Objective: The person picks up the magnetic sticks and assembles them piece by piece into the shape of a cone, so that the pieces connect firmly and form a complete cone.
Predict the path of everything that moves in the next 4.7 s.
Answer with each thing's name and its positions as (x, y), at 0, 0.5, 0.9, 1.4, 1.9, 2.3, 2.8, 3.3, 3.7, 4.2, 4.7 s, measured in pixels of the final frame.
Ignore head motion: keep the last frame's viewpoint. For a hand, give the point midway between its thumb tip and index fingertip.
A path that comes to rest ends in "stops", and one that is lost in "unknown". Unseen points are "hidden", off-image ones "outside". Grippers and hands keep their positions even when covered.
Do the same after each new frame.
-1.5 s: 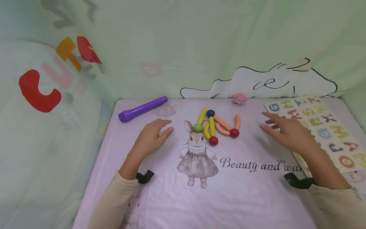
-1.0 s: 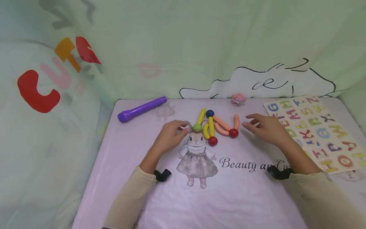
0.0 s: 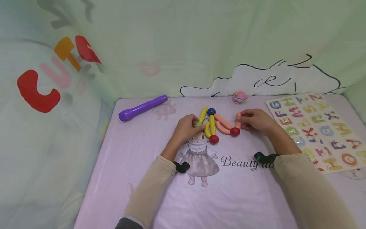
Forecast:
green magnetic ball: (198, 125) (194, 124) (191, 123) (189, 125) (187, 128) (186, 131) (184, 134) (185, 133) (185, 142) (190, 151) (193, 154)
curved peach magnetic stick: (238, 120) (242, 118) (246, 118) (245, 118) (243, 117) (248, 115) (247, 120) (220, 142) (215, 139) (213, 153) (213, 155)
left hand: (210, 123) (207, 125) (204, 124) (200, 120) (200, 121) (201, 122) (200, 127) (200, 134) (200, 145) (202, 153) (204, 157)
right hand: (244, 117) (246, 115) (245, 119) (246, 123) (244, 122) (248, 119) (248, 121) (223, 141) (217, 138) (217, 154) (220, 154)

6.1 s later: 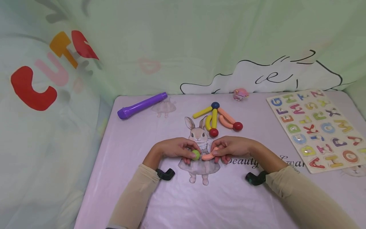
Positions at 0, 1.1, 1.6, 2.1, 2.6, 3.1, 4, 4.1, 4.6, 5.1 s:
left hand: (206, 156) (206, 156) (205, 156) (206, 152) (207, 137) (217, 119) (219, 120) (218, 120) (215, 120) (214, 118)

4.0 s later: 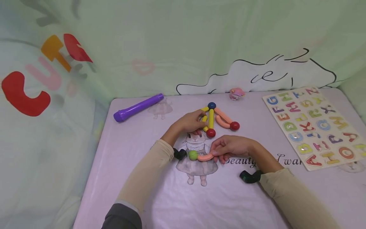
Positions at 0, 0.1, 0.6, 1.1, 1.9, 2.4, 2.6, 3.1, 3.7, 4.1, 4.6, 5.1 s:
curved yellow magnetic stick: (204, 122) (204, 121) (202, 123) (201, 124) (199, 123) (198, 120) (197, 120) (189, 131) (188, 138) stops
left hand: (216, 120) (215, 120) (212, 120) (211, 119) (214, 126) (213, 123) (211, 119) (201, 130) (200, 138) (200, 141) (202, 139) (204, 150)

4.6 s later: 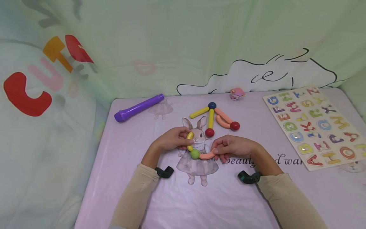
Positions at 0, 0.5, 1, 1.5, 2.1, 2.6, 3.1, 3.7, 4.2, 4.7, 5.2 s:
red magnetic ball: (235, 126) (235, 126) (235, 126) (235, 126) (234, 126) (237, 126) (240, 126) (242, 125) (238, 126) (235, 127) (225, 145)
left hand: (202, 139) (204, 150) (204, 155) (204, 155) (203, 157) stops
right hand: (220, 153) (220, 150) (219, 151) (224, 143) (244, 122) (240, 126) (243, 126) (242, 125) (244, 124) (237, 128) (228, 146)

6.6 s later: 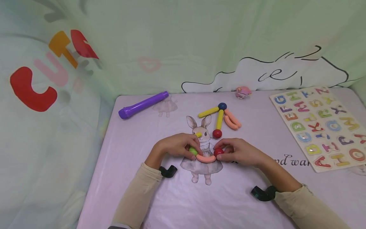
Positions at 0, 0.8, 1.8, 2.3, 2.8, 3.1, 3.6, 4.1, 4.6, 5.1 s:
curved peach magnetic stick: (229, 123) (229, 123) (229, 123) (229, 123) (229, 123) (229, 123) (229, 123) (229, 124) (230, 127) (232, 133)
left hand: (206, 157) (207, 156) (207, 135) (206, 138) stops
right hand: (224, 154) (225, 153) (225, 152) (223, 152) (225, 149) (232, 139) (242, 126) (240, 127) (242, 133) (244, 138)

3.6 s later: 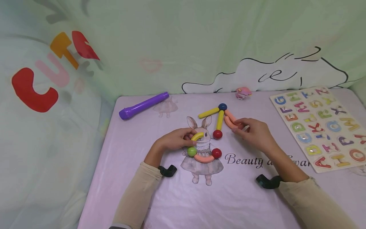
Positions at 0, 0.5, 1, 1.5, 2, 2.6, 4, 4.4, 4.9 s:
curved peach magnetic stick: (229, 124) (229, 124) (231, 128) (233, 133) (225, 131) (225, 131) (211, 136) (213, 139) (213, 141)
right hand: (242, 127) (240, 128) (242, 134) (244, 138) (232, 133) (232, 130) (220, 138) (221, 141) (222, 143)

